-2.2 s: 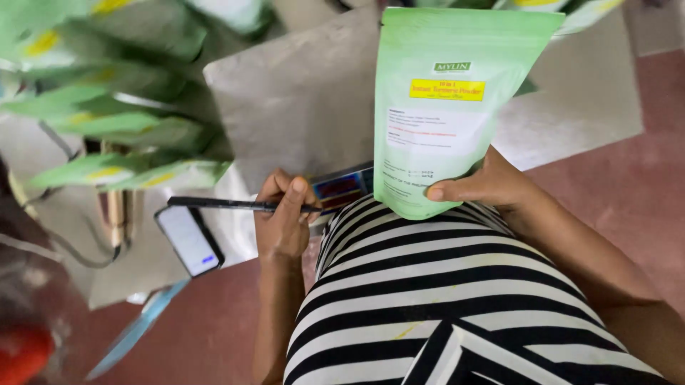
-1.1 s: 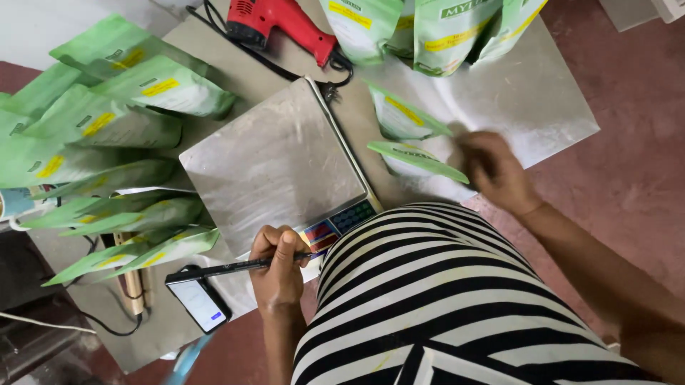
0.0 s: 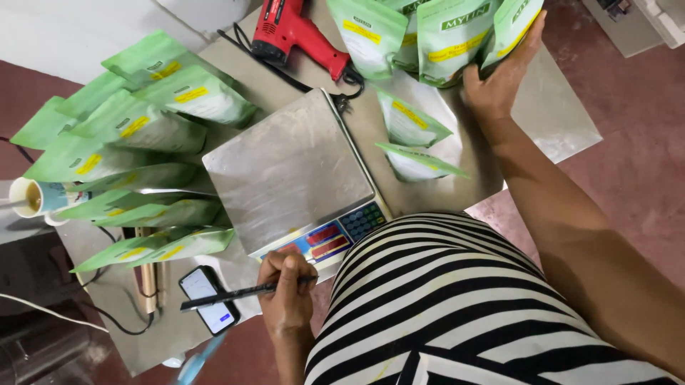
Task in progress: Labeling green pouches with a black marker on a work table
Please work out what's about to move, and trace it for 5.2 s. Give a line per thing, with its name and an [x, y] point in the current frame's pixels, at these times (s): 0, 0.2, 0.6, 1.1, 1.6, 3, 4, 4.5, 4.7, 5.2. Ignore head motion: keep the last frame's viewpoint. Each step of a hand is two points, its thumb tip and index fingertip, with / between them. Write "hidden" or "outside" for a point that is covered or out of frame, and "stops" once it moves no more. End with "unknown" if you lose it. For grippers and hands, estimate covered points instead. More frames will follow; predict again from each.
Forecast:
black marker: [250, 291] [244, 295] [219, 306] [144, 342] [153, 344] [202, 303] [185, 305] [194, 297] [196, 299] [209, 294]
green pouch with yellow label: [512, 30] [508, 39] [532, 52] [538, 143] [274, 245] [278, 249] [286, 243] [298, 237] [294, 240] [282, 248]
left hand: [288, 258]/[291, 280] [285, 264]/[285, 286] [265, 275]/[260, 294] [201, 296]/[203, 316] [242, 298]/[227, 311] [258, 266]/[244, 296] [260, 263]/[249, 284] [252, 276]/[238, 295] [256, 270]/[239, 296] [268, 260]/[251, 288]
right hand: [475, 65]/[543, 17] [486, 69]/[545, 13] [493, 65]/[527, 49] [536, 176]/[583, 165] [290, 284]/[282, 269] [297, 302]/[289, 280] [305, 294]/[294, 274] [319, 284]/[307, 252] [314, 290]/[302, 256] [295, 303]/[288, 281]

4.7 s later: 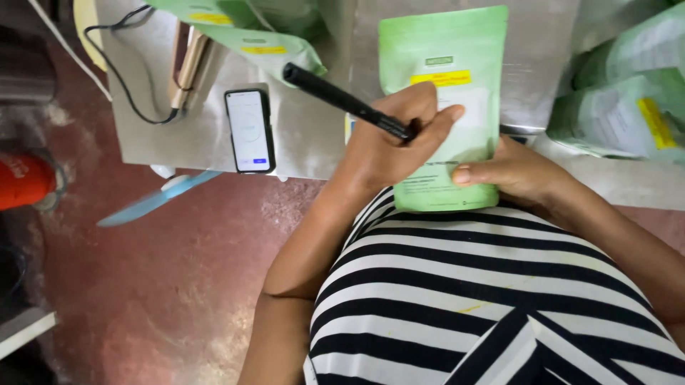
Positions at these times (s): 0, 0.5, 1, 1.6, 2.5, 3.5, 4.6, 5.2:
black marker: [349, 103] [355, 107] [358, 114] [352, 112] [362, 120] [366, 123] [333, 126] [350, 134]
left hand: [458, 112]/[410, 132] [457, 110]/[418, 132] [457, 110]/[420, 134] [468, 110]/[421, 134] [482, 119]/[425, 136] [491, 126]/[432, 136] [463, 123]/[414, 148] [456, 121]/[417, 144]
right hand: [455, 178]/[430, 134] [437, 181]/[419, 152] [441, 180]/[423, 153] [442, 180]/[423, 151] [437, 177]/[424, 147] [438, 175]/[423, 149] [442, 183]/[423, 151] [444, 182]/[425, 152]

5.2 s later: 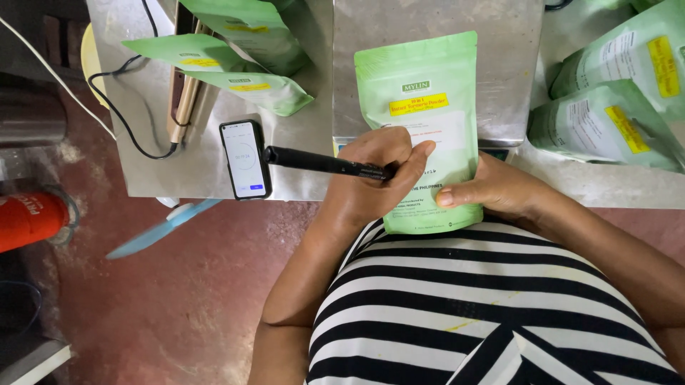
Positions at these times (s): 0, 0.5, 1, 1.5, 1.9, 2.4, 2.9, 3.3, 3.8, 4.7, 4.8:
black marker: [330, 165] [331, 161] [327, 164] [329, 168] [327, 161] [332, 163] [339, 164] [343, 164] stops
left hand: [428, 147]/[393, 170] [435, 145]/[395, 171] [429, 144]/[394, 170] [424, 143]/[389, 171] [433, 142]/[392, 166] [439, 141]/[397, 166] [440, 140]/[400, 165] [448, 139]/[402, 165] [454, 143]/[404, 164] [464, 154]/[411, 167] [464, 153]/[414, 166]
right hand: [424, 203]/[407, 174] [422, 203]/[406, 170] [419, 203]/[403, 173] [416, 201]/[399, 170] [412, 198]/[393, 163] [413, 193]/[397, 163] [414, 193]/[398, 162] [415, 192]/[401, 163] stops

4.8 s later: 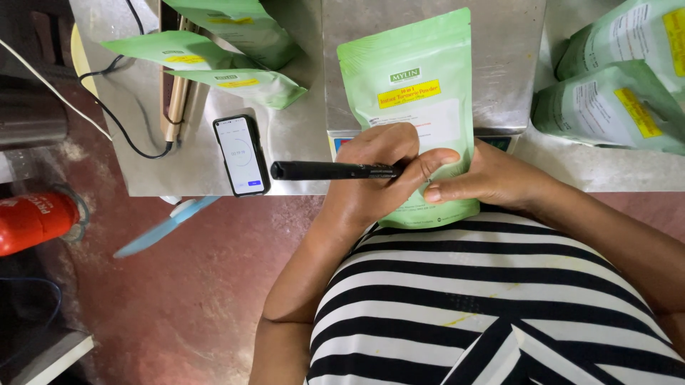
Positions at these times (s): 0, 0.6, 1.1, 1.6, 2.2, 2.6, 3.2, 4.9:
black marker: [336, 171] [242, 164] [334, 152] [377, 149] [394, 146] [388, 155] [375, 156] [337, 125]
green pouch with yellow label: [413, 122] [456, 111] outside outside outside outside stops
left hand: [458, 152]/[407, 168] [322, 149]/[309, 170] [406, 137]/[386, 165] [459, 136]/[434, 164] [472, 129]/[447, 155] [464, 130]/[441, 160] [451, 129]/[430, 159] [434, 104]/[413, 139]
right hand: [411, 195]/[398, 164] [447, 210]/[439, 144] [640, 235]/outside outside outside outside outside unknown

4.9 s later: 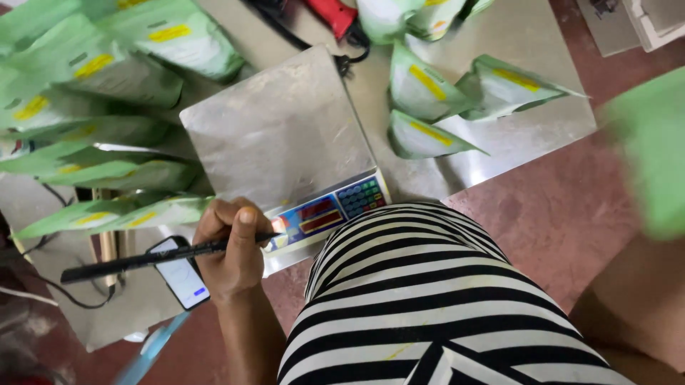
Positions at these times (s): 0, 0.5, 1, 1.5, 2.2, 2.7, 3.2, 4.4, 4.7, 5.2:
black marker: [169, 256] [135, 333] [181, 294] [193, 278] [200, 284] [201, 289] [199, 288] [194, 284] [197, 286] [199, 288]
green pouch with yellow label: [653, 150] [306, 214] [277, 226] [280, 218] [278, 220] [283, 219] [296, 211] [289, 216] stops
left hand: [246, 208]/[249, 234] [279, 274]/[247, 288] [270, 250]/[246, 279] [273, 232]/[254, 264] [277, 235]/[255, 267] [280, 237]/[257, 268] [286, 239]/[262, 267] [285, 229]/[263, 261] stops
right hand: [451, 5]/[445, 64] [341, 253]/[318, 242] [326, 263]/[298, 253] [326, 259]/[296, 246] [324, 260]/[295, 250] [331, 259]/[304, 249] [342, 252]/[321, 246] [324, 258]/[301, 244] [329, 257]/[305, 243] [333, 259]/[308, 245]

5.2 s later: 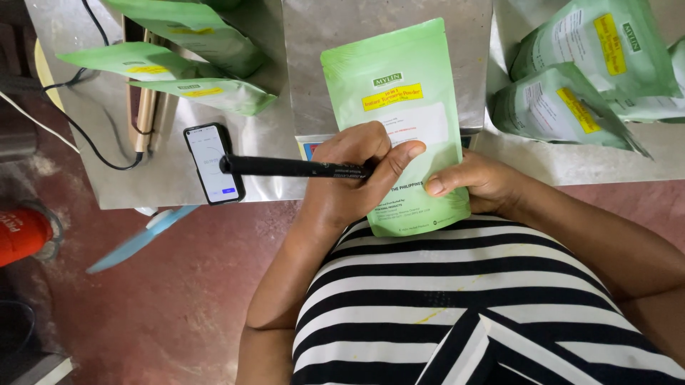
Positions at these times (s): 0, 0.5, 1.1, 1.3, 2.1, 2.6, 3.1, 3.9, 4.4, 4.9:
black marker: [295, 168] [282, 165] [301, 163] [304, 165] [308, 168] [303, 163] [311, 168] [309, 168] [314, 170] [274, 167]
left hand: [418, 142]/[372, 167] [416, 145]/[369, 168] [421, 138]/[375, 165] [419, 138]/[374, 165] [426, 144]/[376, 164] [429, 144]/[377, 164] [432, 143]/[381, 162] [432, 143]/[383, 162] [437, 151]/[388, 165] [408, 146]/[364, 176]

